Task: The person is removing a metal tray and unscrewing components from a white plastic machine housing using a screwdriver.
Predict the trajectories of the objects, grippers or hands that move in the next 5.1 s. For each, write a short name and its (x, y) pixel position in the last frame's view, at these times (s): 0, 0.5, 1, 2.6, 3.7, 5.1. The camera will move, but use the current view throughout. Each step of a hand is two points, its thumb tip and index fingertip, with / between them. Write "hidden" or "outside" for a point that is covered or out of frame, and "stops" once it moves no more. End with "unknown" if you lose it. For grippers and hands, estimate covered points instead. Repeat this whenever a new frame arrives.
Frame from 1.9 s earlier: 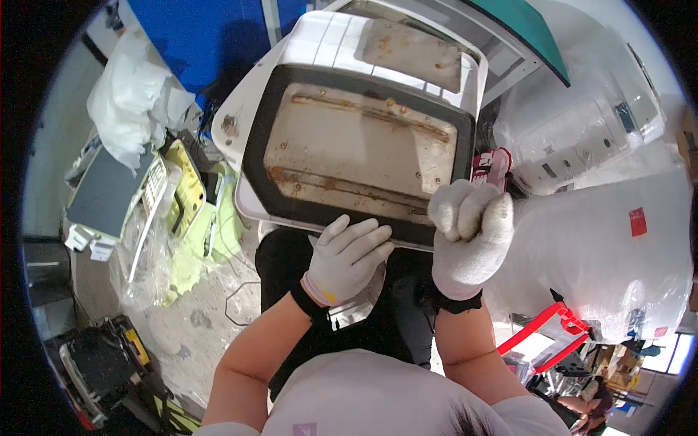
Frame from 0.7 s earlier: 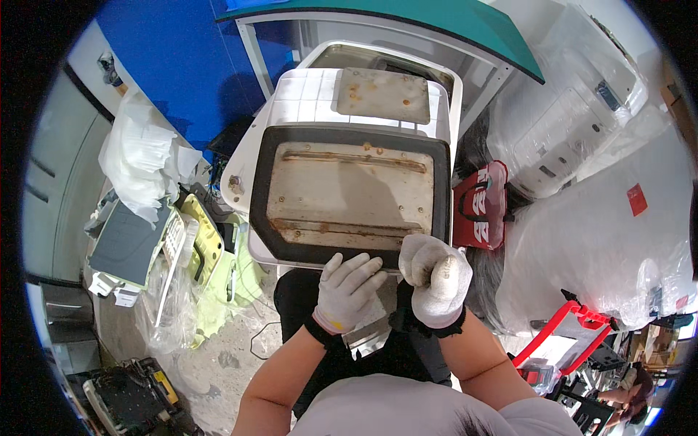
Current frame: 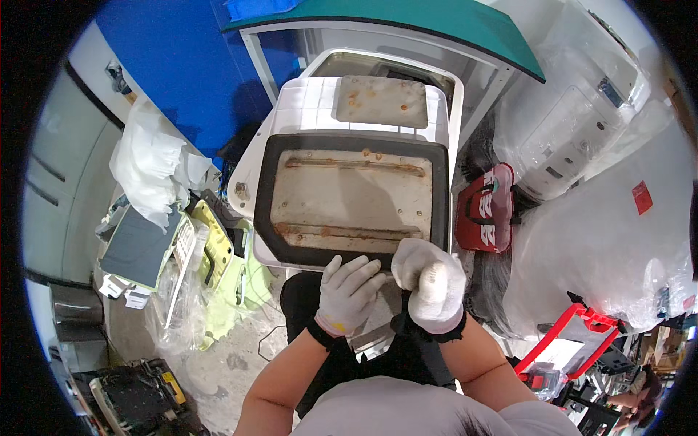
red and orange screwdriver: hidden hidden hidden (545, 410) (563, 401) (345, 232)
left hand: (371, 288)/(384, 276) (362, 283)/(374, 279) (348, 289)/(362, 280) (318, 319)/(326, 311) (324, 323)/(331, 315) (342, 236)/(301, 180)
right hand: (432, 272)/(409, 287) (470, 244)/(473, 237) (439, 254)/(436, 251) (520, 404)/(522, 405) (575, 395)/(572, 404) (401, 335)/(393, 327)

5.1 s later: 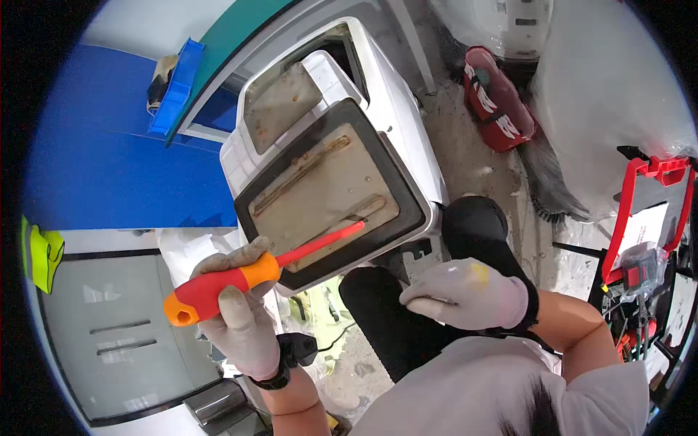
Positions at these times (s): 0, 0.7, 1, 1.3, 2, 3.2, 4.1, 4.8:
red and orange screwdriver: (260, 271) (253, 255) (262, 265) (254, 229) (250, 241) (268, 260) (452, 282) (468, 270)
left hand: (225, 293)/(219, 253) (225, 273)/(208, 234) (243, 303)/(214, 265) (219, 226)/(210, 198) (218, 227)/(211, 223) (239, 273)/(214, 228) (410, 356)/(391, 321) (420, 326)/(396, 293)
right hand: (412, 311)/(409, 303) (441, 267)/(438, 259) (443, 260)/(438, 252) (442, 262)/(436, 254) (439, 252)/(433, 245) (438, 261)/(431, 254) (490, 228)/(460, 246) (434, 317)/(427, 276)

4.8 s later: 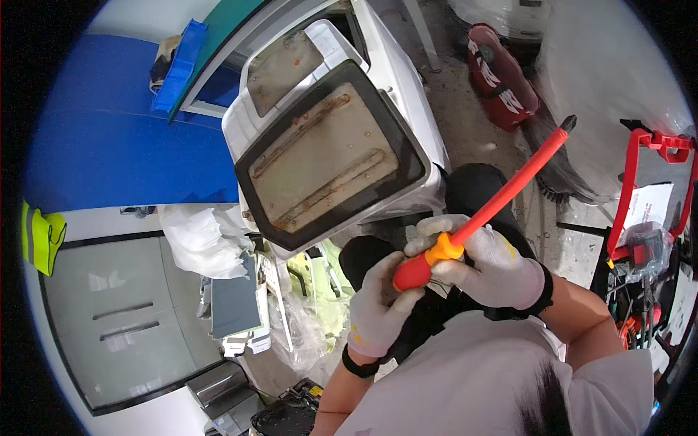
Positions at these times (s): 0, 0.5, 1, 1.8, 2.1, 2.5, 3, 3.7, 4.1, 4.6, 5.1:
white plastic cover with rusty metal tray: (316, 137) (316, 137) (316, 137) (316, 137) (316, 137) (316, 137) (316, 137) (324, 138) (322, 138) (327, 137) (336, 139)
red and orange screwdriver: (469, 229) (627, 188) (676, 273) (655, 275) (654, 274) hidden hidden hidden hidden hidden hidden
left hand: (420, 289)/(395, 255) (407, 298)/(405, 272) (421, 313)/(420, 288) (410, 315)/(412, 294) (412, 317)/(413, 296) (441, 314)/(438, 290) (409, 274)/(405, 258) (310, 245)/(321, 223) (294, 249)/(298, 216) (319, 261)/(335, 228) (350, 267)/(363, 239)
right hand: (434, 274)/(426, 229) (611, 192)/(610, 169) (672, 268)/(676, 274) (656, 267)/(659, 268) (618, 290)/(621, 278) (622, 272)/(622, 262) (526, 242)/(535, 213) (463, 124)/(470, 133) (441, 127)/(452, 141) (442, 129)/(450, 133) (456, 133)/(464, 134)

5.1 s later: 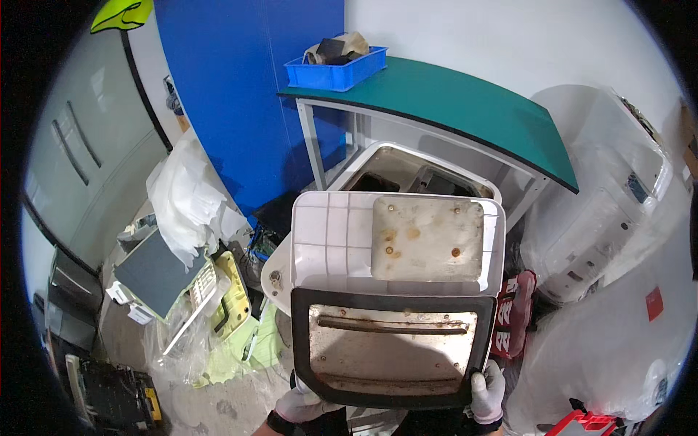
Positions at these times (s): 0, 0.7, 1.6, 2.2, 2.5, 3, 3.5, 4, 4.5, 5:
left hand: (317, 393)/(335, 374) (319, 390)/(334, 371) (318, 387)/(334, 366) (317, 389)/(332, 368) (316, 390)/(331, 370) (317, 393)/(333, 372) (317, 393)/(329, 362) (315, 375)/(331, 349) (312, 364)/(326, 348) (311, 363)/(322, 347)
right hand: (475, 375)/(472, 370) (474, 375)/(473, 369) (472, 372)/(469, 365) (472, 373)/(470, 361) (472, 373)/(469, 362) (480, 368)/(472, 361) (481, 365)/(472, 362) (483, 357)/(471, 358) (478, 359)/(469, 360) (494, 363)/(489, 357)

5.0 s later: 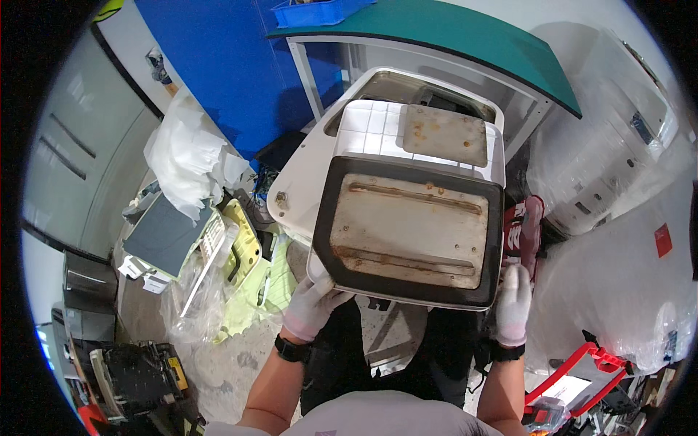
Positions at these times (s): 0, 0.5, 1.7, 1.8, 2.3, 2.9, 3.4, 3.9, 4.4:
long metal screwdriver bit: hidden (529, 268) (490, 242) (487, 242) (491, 231) (497, 216) (494, 208) (492, 200) (500, 215)
left hand: (325, 278)/(335, 261) (323, 279)/(334, 268) (357, 275)/(367, 242) (429, 242)/(439, 204) (507, 229)/(513, 215) (495, 219)/(497, 208) (504, 228)/(502, 213) (495, 204)/(498, 194) (514, 222)/(521, 209)
right hand: (511, 270)/(505, 265) (542, 264)/(526, 260) (491, 240)/(497, 234) (487, 236)/(493, 229) (486, 236)/(487, 218) (511, 214)/(473, 197) (514, 187)/(476, 220) (487, 224)/(470, 210) (475, 234)/(483, 230)

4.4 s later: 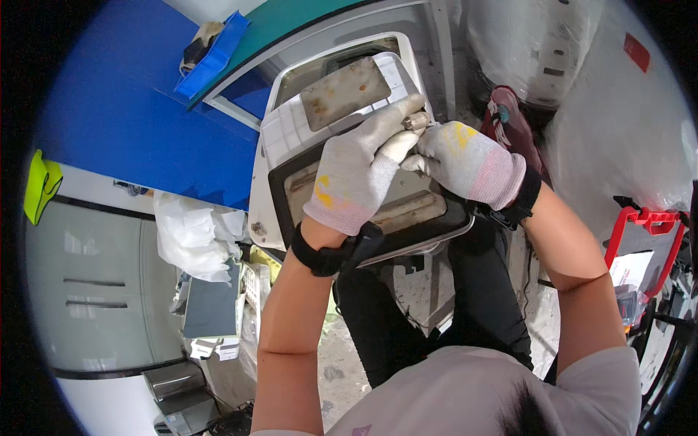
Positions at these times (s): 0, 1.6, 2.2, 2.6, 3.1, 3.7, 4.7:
long metal screwdriver bit: (412, 133) (407, 145) (411, 150) (412, 151) (403, 151) (404, 142) (390, 142)
left hand: (412, 133)/(420, 115) (407, 135)/(409, 125) (410, 133)/(414, 108) (414, 135)/(418, 128) (401, 135)/(402, 124) (406, 131)/(407, 115) (391, 129)/(387, 117)
right hand: (408, 164)/(420, 155) (410, 174)/(408, 152) (410, 173)/(414, 156) (410, 173)/(406, 154) (405, 177)/(406, 159) (409, 173)/(414, 156) (406, 170)/(401, 152)

